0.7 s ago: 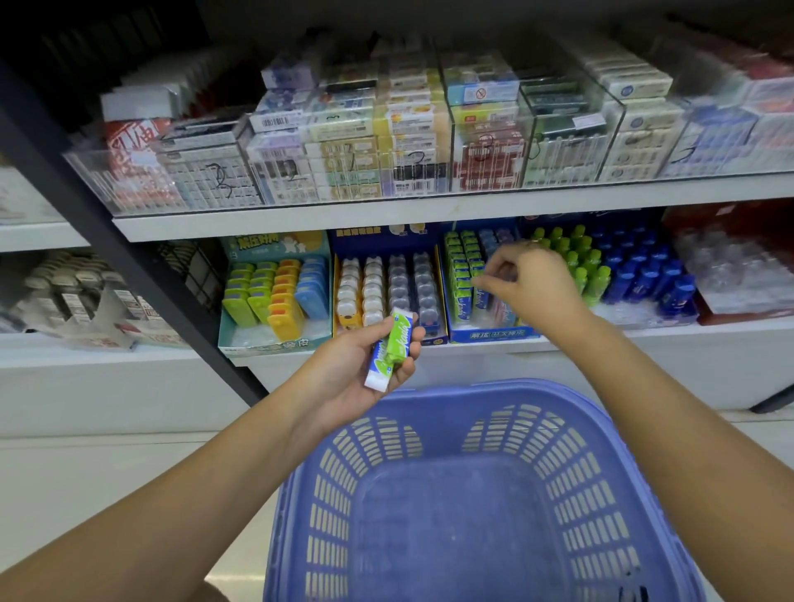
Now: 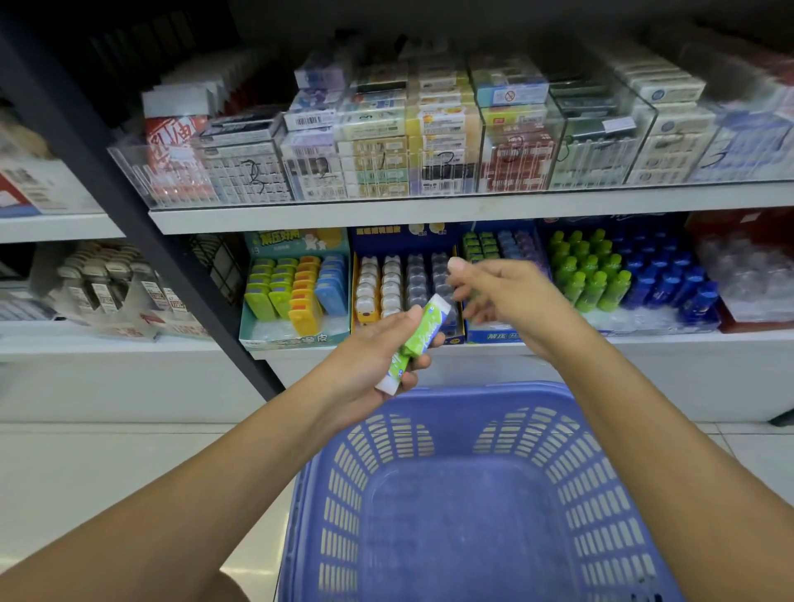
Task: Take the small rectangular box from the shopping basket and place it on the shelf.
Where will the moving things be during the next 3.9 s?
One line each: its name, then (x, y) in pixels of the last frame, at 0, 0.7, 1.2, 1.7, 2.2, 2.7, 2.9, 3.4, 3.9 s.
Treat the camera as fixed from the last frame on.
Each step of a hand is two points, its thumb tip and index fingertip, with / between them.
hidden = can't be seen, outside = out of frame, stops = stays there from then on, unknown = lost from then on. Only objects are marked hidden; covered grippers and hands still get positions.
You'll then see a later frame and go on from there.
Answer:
small green, blue and white gum box: (427, 325) (456, 311) (504, 300) (501, 303) (500, 301) (501, 306) hidden hidden hidden
small green, blue and white gum box: (395, 370) (400, 323) (405, 346) (416, 343) (415, 338) (431, 338) (449, 331) (498, 299) (487, 304)
left hand: (422, 308)/(438, 318) (435, 314)/(427, 310) (414, 315)/(439, 341) (421, 315)/(449, 337) (415, 318)/(448, 338) (429, 321)/(467, 333) (451, 337)/(454, 329) (437, 362)/(429, 313) (434, 373)/(430, 322)
right hand: (447, 264)/(448, 287) (459, 328)/(446, 300) (509, 289)/(504, 280) (503, 293)/(499, 284) (507, 290)/(500, 284) (498, 295)/(500, 288) (452, 303)/(462, 327) (504, 290)/(499, 279) (491, 295)/(487, 285)

